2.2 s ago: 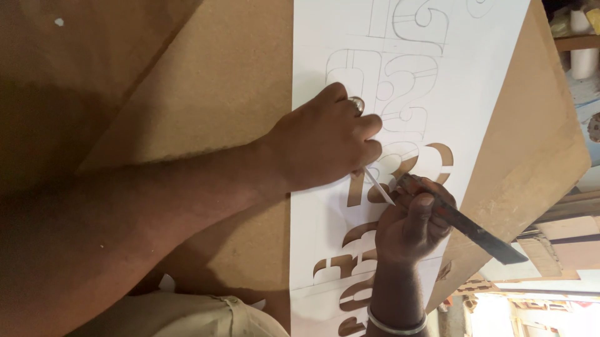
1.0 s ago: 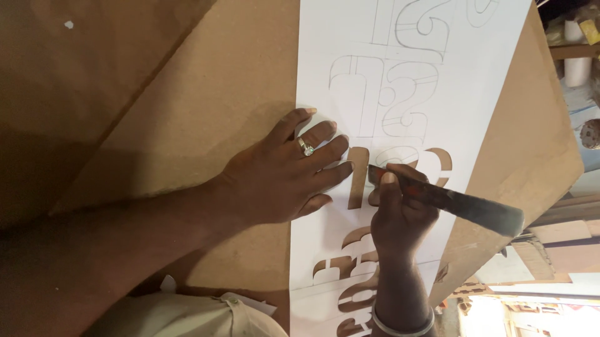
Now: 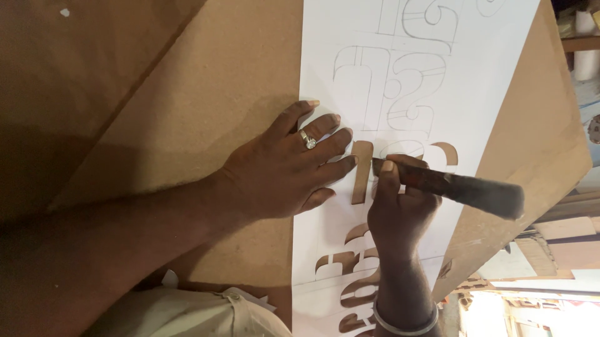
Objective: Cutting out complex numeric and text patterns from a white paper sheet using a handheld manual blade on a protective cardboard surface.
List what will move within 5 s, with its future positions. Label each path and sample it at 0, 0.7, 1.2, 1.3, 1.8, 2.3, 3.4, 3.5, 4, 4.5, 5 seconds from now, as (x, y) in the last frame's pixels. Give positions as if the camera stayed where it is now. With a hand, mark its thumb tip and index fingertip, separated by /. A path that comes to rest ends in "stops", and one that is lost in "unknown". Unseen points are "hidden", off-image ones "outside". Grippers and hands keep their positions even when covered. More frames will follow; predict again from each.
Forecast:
long flat metal cutting blade: (448, 185) (447, 197) (460, 177) (460, 160) (441, 149) (459, 143) (448, 160) (444, 156) (437, 157) (435, 139) (432, 140)
left hand: (331, 195)/(350, 151) (329, 193)/(342, 155) (331, 194)/(345, 159) (331, 192)/(344, 160) (332, 188)/(344, 158) (333, 189)/(345, 159) (337, 183)/(340, 156) stops
right hand: (392, 167)/(388, 161) (389, 180)/(387, 176) (391, 162)/(389, 155) (384, 158)/(381, 154) (372, 156)/(369, 154) (386, 152)/(381, 152) (379, 152)/(368, 165) (376, 153)/(368, 167) (374, 158)/(368, 166) (368, 156)/(369, 152) (366, 157)/(368, 152)

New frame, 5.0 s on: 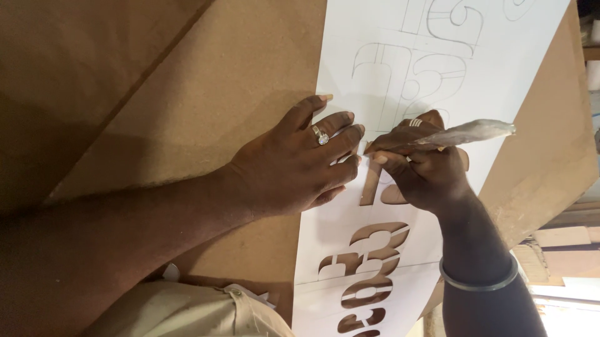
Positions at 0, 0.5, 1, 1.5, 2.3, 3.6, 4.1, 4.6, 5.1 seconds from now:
long flat metal cutting blade: (441, 139) (424, 135) (422, 133) (439, 129) (451, 131) (471, 139) (461, 118) (451, 128) (453, 124)
left hand: (342, 185)/(345, 156) (344, 180)/(350, 154) (341, 180)/(347, 154) (342, 181)/(348, 155) (342, 183)/(347, 153) (339, 184)/(354, 153) stops
right hand: (374, 156)/(375, 150) (375, 153)/(374, 150) (374, 157)/(371, 152) (375, 151)/(375, 149) (379, 146)/(380, 146) (388, 145)/(387, 144) (377, 138)/(379, 135) (370, 144)/(374, 139) (371, 145)/(374, 139)

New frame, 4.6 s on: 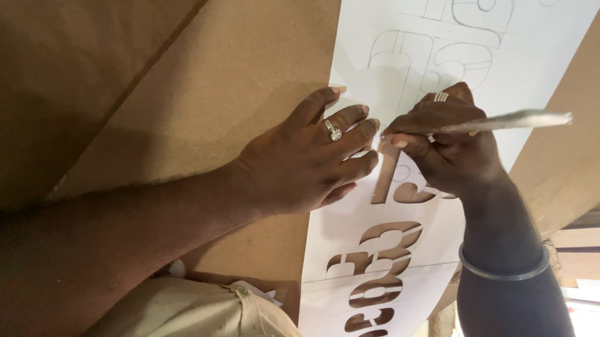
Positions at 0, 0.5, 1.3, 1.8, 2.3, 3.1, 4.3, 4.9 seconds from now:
long flat metal cutting blade: (476, 125) (480, 121) (462, 107) (476, 101) (494, 247) (361, 286) (356, 289) (359, 293)
large white paper stencil sheet: (412, 98) (412, 98) (412, 98) (412, 98) (427, 132) (440, 135) (426, 138) (426, 138)
left hand: (355, 183)/(371, 149) (356, 184)/(373, 150) (354, 181)/(375, 144) (355, 183)/(374, 148) (354, 190)/(379, 139) (310, 239)/(338, 204) (309, 245)/(334, 209) (311, 244)/(335, 206)
right hand: (388, 139)/(392, 134) (388, 141)/(392, 135) (400, 133)/(390, 129) (398, 137)/(395, 133) (416, 231)/(406, 212) (345, 261)/(348, 248) stops

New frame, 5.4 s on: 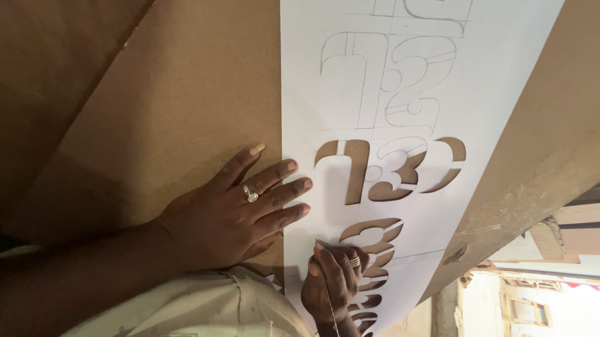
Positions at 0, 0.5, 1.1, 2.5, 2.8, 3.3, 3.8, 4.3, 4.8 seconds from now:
long flat metal cutting blade: (329, 293) (329, 296) (329, 298) (326, 304) stops

